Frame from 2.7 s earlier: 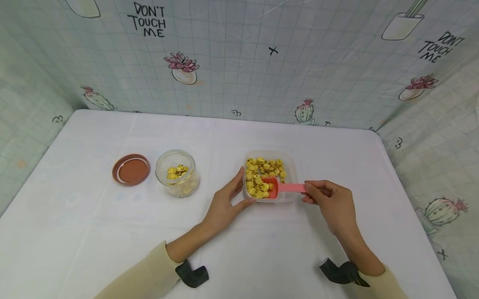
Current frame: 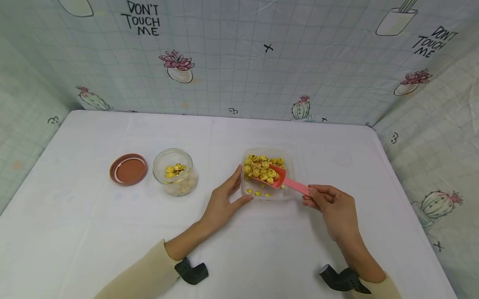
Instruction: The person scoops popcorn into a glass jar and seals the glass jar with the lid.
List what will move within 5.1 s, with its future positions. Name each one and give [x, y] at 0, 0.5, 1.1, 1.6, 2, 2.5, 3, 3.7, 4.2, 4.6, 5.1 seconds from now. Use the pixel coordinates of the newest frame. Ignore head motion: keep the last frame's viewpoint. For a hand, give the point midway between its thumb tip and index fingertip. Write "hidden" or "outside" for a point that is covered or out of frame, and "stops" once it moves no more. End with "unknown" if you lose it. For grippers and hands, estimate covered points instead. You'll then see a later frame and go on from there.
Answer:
pink plastic scoop: [283, 179] [289, 177] [288, 173] [272, 165] [256, 161] [234, 159] [217, 156] [211, 154] [207, 151] [204, 150] [200, 148]
left hand: [245, 182] [245, 182] [234, 184] [207, 191] [154, 190] [159, 172] [165, 173] stops
right hand: [308, 188] [315, 187] [316, 181] [300, 170] [285, 165] [265, 159] [248, 152] [241, 146] [235, 140] [230, 137] [223, 132]

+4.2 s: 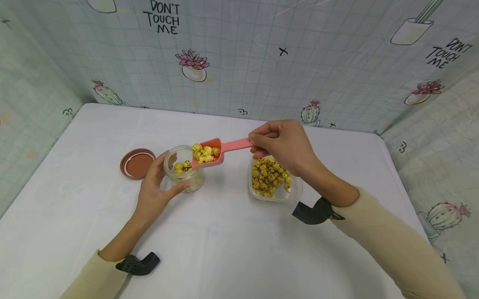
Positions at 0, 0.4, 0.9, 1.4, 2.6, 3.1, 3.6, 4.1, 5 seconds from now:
pink plastic scoop: [221, 149] [219, 147] [215, 145] [212, 142] [259, 151] [288, 156] [301, 156] [299, 155] [291, 161]
left hand: [176, 169] [176, 169] [176, 169] [177, 170] [174, 171] [172, 187] [218, 203] [251, 186] [257, 183]
right hand: [249, 140] [244, 136] [238, 131] [233, 126] [287, 140] [313, 146] [317, 144] [304, 145] [284, 160]

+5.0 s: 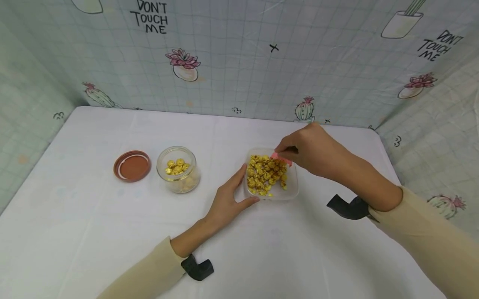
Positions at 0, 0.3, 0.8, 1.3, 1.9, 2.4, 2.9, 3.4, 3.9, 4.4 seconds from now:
pink plastic scoop: [283, 159] [286, 153] [286, 150] [284, 156] [289, 167] [290, 177] [287, 182] [279, 187] stops
right hand: [277, 158] [286, 150] [291, 141] [289, 152] [303, 148] [315, 162] [312, 176] [306, 187] stops

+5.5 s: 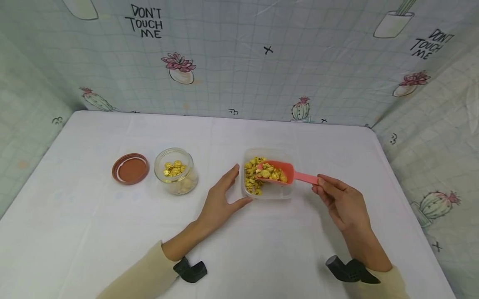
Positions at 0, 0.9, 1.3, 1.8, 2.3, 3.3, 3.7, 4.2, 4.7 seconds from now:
pink plastic scoop: [291, 174] [255, 155] [231, 149] [210, 150] [204, 144] [209, 142] [239, 144] [287, 160] [296, 175]
left hand: [243, 183] [168, 166] [169, 169] [169, 171] [170, 170] [169, 170] [167, 172] [155, 185] [210, 197]
right hand: [318, 177] [284, 153] [262, 146] [240, 140] [229, 130] [236, 126] [271, 131] [318, 151] [322, 166]

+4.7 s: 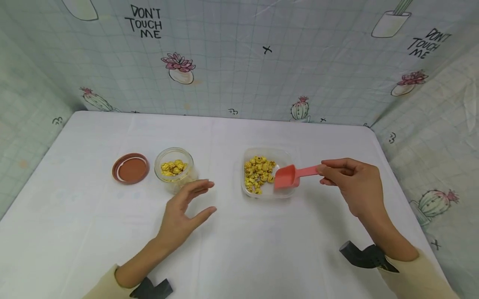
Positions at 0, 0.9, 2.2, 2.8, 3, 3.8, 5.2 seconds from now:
pink plastic scoop: [295, 174] [285, 175] [273, 180] [276, 178] [278, 177] [283, 176] [255, 156]
left hand: [209, 196] [245, 180] [247, 180] [247, 180] [247, 180] [246, 180] [160, 163]
right hand: [321, 166] [311, 178] [298, 180] [300, 181] [301, 181] [305, 179] [283, 155]

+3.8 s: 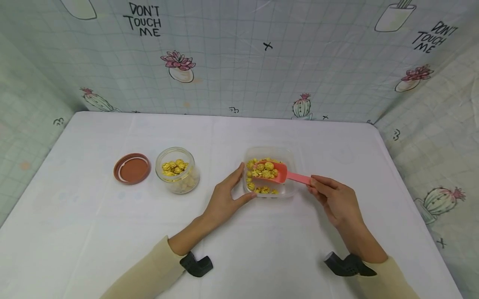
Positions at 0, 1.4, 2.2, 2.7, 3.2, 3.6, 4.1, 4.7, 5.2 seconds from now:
pink plastic scoop: [285, 174] [256, 155] [215, 146] [206, 146] [200, 142] [204, 140] [223, 139] [271, 158] [292, 170]
left hand: [248, 179] [160, 163] [169, 170] [169, 171] [168, 170] [169, 170] [168, 169] [163, 172] [166, 189]
right hand: [308, 178] [286, 154] [245, 139] [233, 133] [222, 123] [228, 123] [252, 125] [299, 145] [316, 154]

